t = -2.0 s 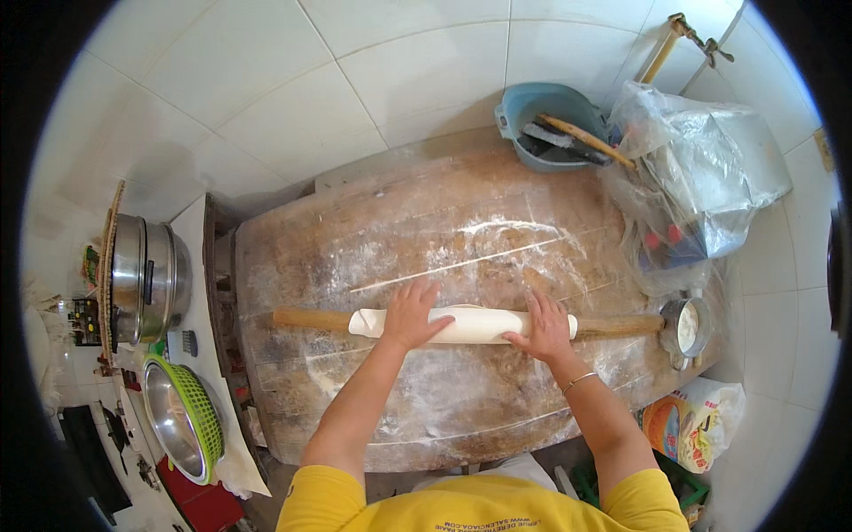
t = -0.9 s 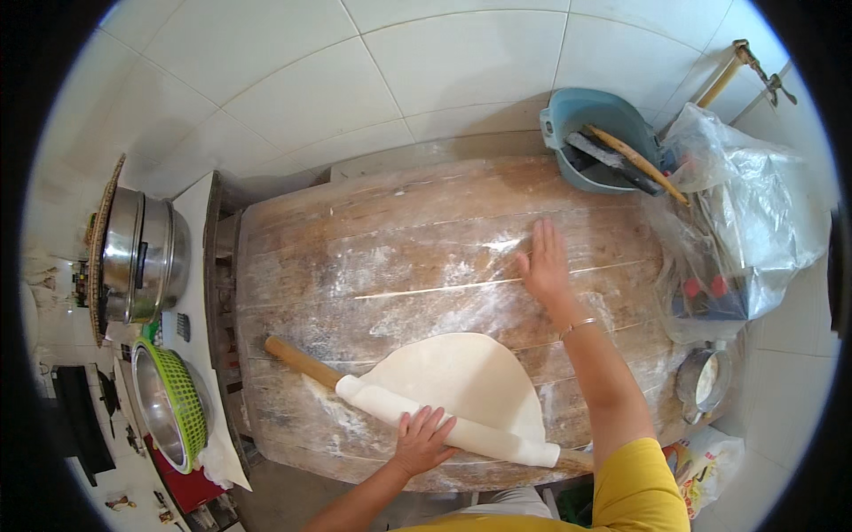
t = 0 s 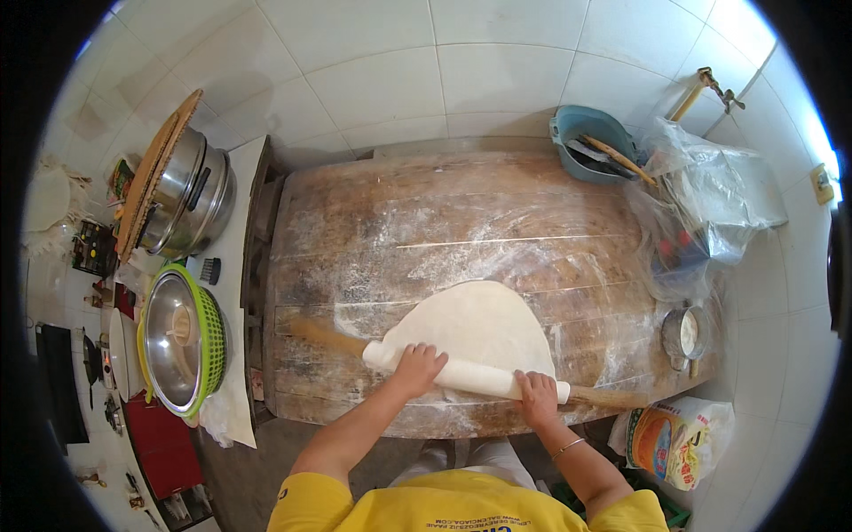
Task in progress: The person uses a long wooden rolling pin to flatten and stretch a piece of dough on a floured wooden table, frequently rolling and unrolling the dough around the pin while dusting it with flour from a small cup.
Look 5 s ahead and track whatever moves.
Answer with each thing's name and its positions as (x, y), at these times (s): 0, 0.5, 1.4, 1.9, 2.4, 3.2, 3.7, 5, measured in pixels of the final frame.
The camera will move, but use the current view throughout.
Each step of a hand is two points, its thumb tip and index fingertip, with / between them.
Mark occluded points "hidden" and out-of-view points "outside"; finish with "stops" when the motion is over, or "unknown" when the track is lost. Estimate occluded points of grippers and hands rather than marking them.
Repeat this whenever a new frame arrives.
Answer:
long wooden rolling pin: (463, 375) (462, 365) (469, 276) (467, 257) (466, 343) (469, 377) (467, 334) (467, 305)
sheet of pale dough: (466, 343) (461, 346) (461, 275) (461, 248) (461, 292) (463, 316) (461, 297) (464, 287)
left hand: (435, 382)/(443, 359) (433, 355)/(425, 326) (428, 248)/(418, 229) (436, 259)/(421, 238) (440, 366)/(430, 330) (434, 406)/(432, 373) (435, 331)/(426, 301) (417, 321)/(415, 290)
right hand: (517, 401)/(518, 372) (498, 356)/(514, 326) (514, 247)/(529, 226) (501, 261)/(517, 240) (510, 343)/(523, 312) (515, 397)/(526, 363) (506, 329)/(519, 301) (525, 314)/(526, 288)

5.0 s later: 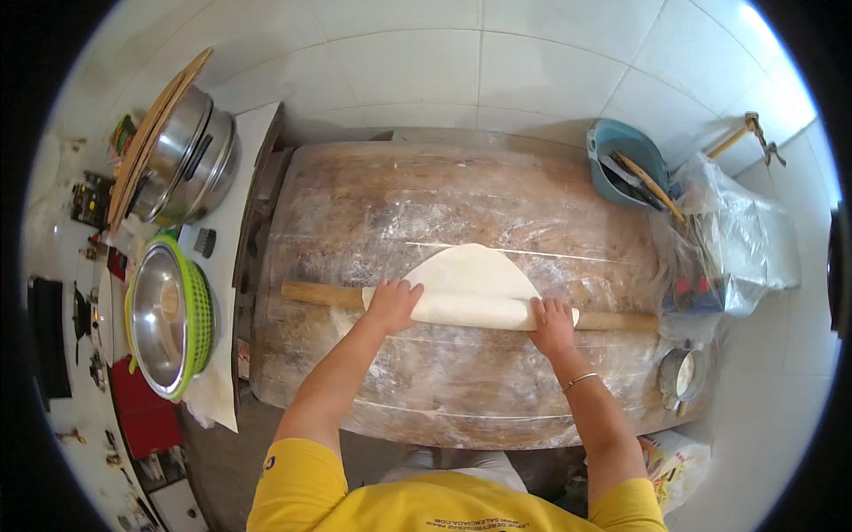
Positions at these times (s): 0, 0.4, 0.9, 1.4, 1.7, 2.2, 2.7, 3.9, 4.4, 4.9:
long wooden rolling pin: (471, 311) (479, 375) (407, 262) (432, 283) (440, 291) (506, 340) (530, 328) (584, 342) (493, 333) (473, 384)
sheet of pale dough: (471, 291) (475, 362) (405, 274) (414, 279) (416, 298) (450, 314) (460, 322) (475, 319) stops
left hand: (417, 320)/(419, 287) (417, 399)/(424, 364) (342, 351)/(319, 310) (397, 364)/(374, 330) (401, 371)/(379, 345) (449, 443)/(433, 407) (493, 453)/(476, 422) (487, 452)/(480, 434) (460, 432)/(457, 412) (409, 401)/(406, 397)
right hand: (529, 328)/(534, 302) (544, 377)/(544, 354) (469, 224)/(450, 204) (463, 241)/(447, 227) (435, 258)/(438, 236) (508, 292)/(514, 266) (524, 335)/(529, 307) (570, 371)/(582, 365) (560, 430)/(572, 412) (512, 408)/(515, 390)

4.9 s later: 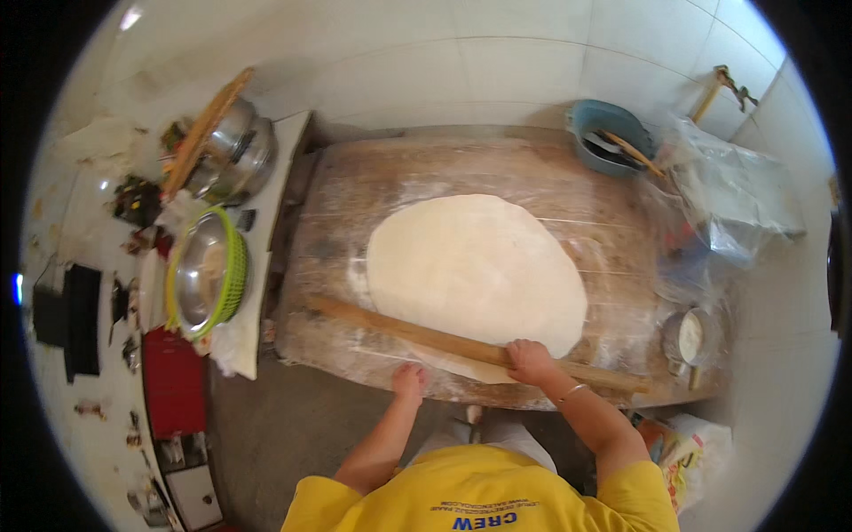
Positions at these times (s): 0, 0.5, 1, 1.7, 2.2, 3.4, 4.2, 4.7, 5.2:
long wooden rolling pin: (477, 351) (476, 359) (474, 355) (479, 334) (481, 330) (477, 358) (486, 319) (464, 369) (467, 337)
sheet of pale dough: (475, 282) (474, 282) (477, 284) (478, 270) (477, 267) (472, 287) (474, 271) (449, 320) (448, 304)
left hand: (415, 364)/(413, 361) (411, 351)/(410, 352) (416, 345)/(419, 347) (444, 335)/(445, 313) (446, 331)/(459, 306) (458, 362)/(466, 337) (444, 319)/(448, 286) (422, 373)/(422, 345) (451, 321)/(450, 298)
right hand: (510, 369)/(513, 351) (579, 308)/(587, 311) (508, 362)/(522, 334) (483, 335)/(493, 321) (488, 351)/(500, 319) (489, 369)/(496, 344) (492, 331)/(505, 296) (469, 372)/(480, 344) (462, 321)/(479, 293)

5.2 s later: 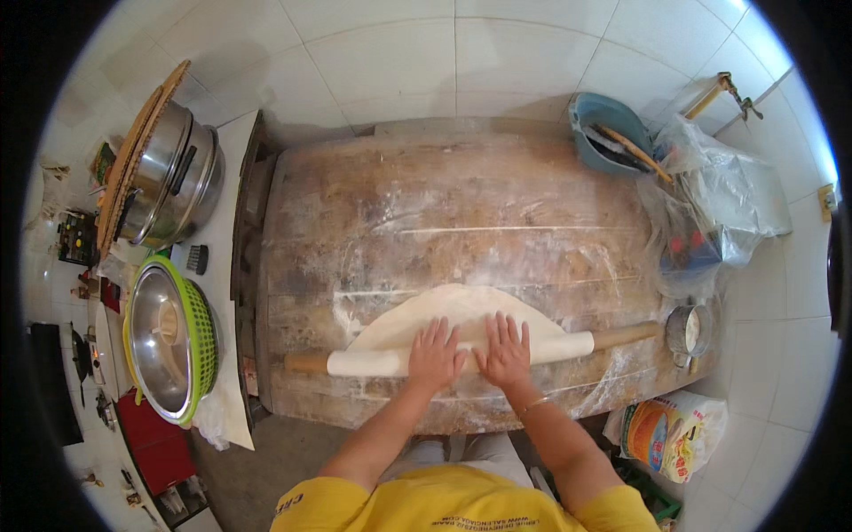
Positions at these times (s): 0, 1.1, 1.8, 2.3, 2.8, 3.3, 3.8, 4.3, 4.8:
long wooden rolling pin: (473, 356) (477, 341) (479, 329) (479, 316) (481, 274) (479, 350) (480, 319) (483, 301) (479, 307)
sheet of pale dough: (461, 334) (467, 340) (467, 328) (467, 316) (470, 268) (469, 348) (467, 318) (470, 300) (467, 307)
left hand: (463, 350)/(458, 324) (437, 357)/(440, 328) (473, 315)/(466, 292) (435, 303)/(423, 277) (429, 293)/(425, 262) (432, 356)/(417, 330) (475, 298)/(465, 280) (445, 286)/(431, 253) (447, 328)/(450, 295)
right hand: (476, 348)/(492, 317) (499, 361)/(508, 332) (477, 311)/(490, 283) (501, 301)/(522, 269) (511, 297)/(524, 263) (502, 352)/(522, 315) (489, 293)/(503, 269) (506, 285)/(527, 251) (502, 328)/(509, 297)

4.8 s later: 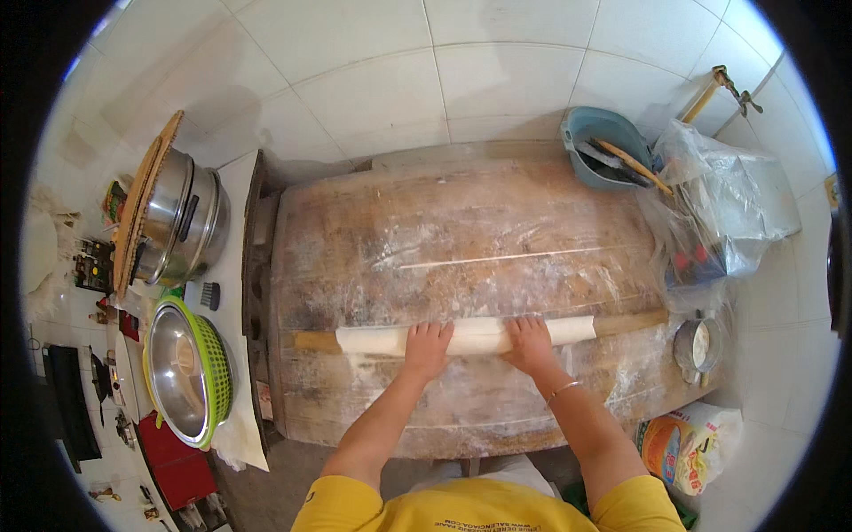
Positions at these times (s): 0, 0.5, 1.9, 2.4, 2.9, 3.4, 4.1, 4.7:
long wooden rolling pin: (479, 336) (477, 363) (478, 349) (481, 385) (483, 393) (478, 337) (479, 365) (479, 364)
sheet of pale dough: (467, 336) (466, 363) (466, 350) (469, 386) (471, 389) (465, 338) (469, 364) (467, 364)
left hand: (450, 357)/(450, 326) (454, 352)/(442, 327) (445, 370)/(446, 338) (468, 376)/(457, 347) (475, 398)/(464, 367) (450, 360)/(445, 325) (459, 351)/(443, 324) (471, 362)/(466, 339)
right hand: (503, 356)/(508, 325) (488, 346)/(502, 313) (504, 365)/(506, 336) (487, 377)/(502, 342) (485, 395)/(497, 364) (507, 350)/(519, 307) (506, 353)/(522, 316) (480, 364)/(484, 340)

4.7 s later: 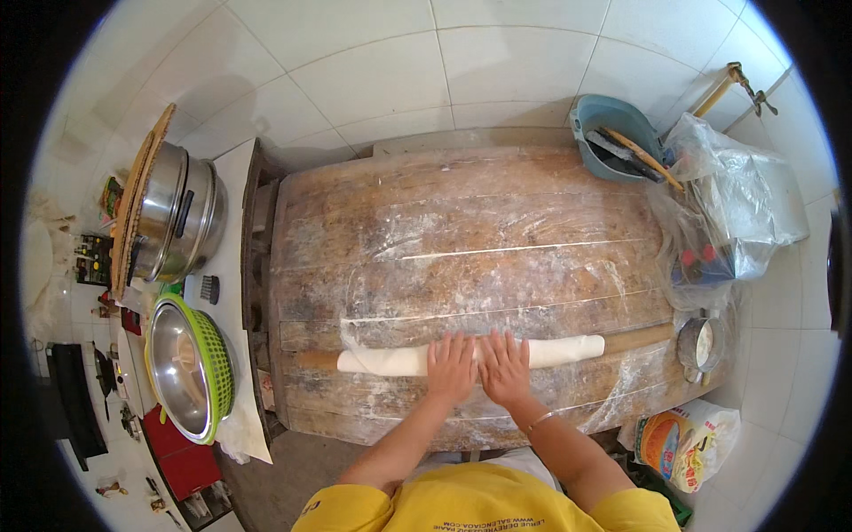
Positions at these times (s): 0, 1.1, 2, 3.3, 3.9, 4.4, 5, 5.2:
long wooden rolling pin: (482, 356) (483, 311) (483, 338) (489, 376) (491, 376) (487, 344) (485, 318) (486, 320)
sheet of pale dough: (470, 356) (470, 311) (473, 339) (477, 375) (479, 376) (476, 344) (476, 314) (477, 314)
left hand: (474, 354)/(470, 330) (460, 331)/(464, 297) (467, 321)/(453, 295) (437, 394)/(433, 363) (453, 377)/(440, 354) (423, 343)/(412, 319) (408, 338)/(400, 304) (401, 336)/(401, 306)
right hand: (483, 356)/(488, 332) (489, 332)/(494, 298) (496, 314)/(511, 287) (534, 388)/(544, 362) (514, 374)/(532, 342) (530, 334)/(548, 304) (548, 337)/(557, 297) (550, 335)/(557, 305)

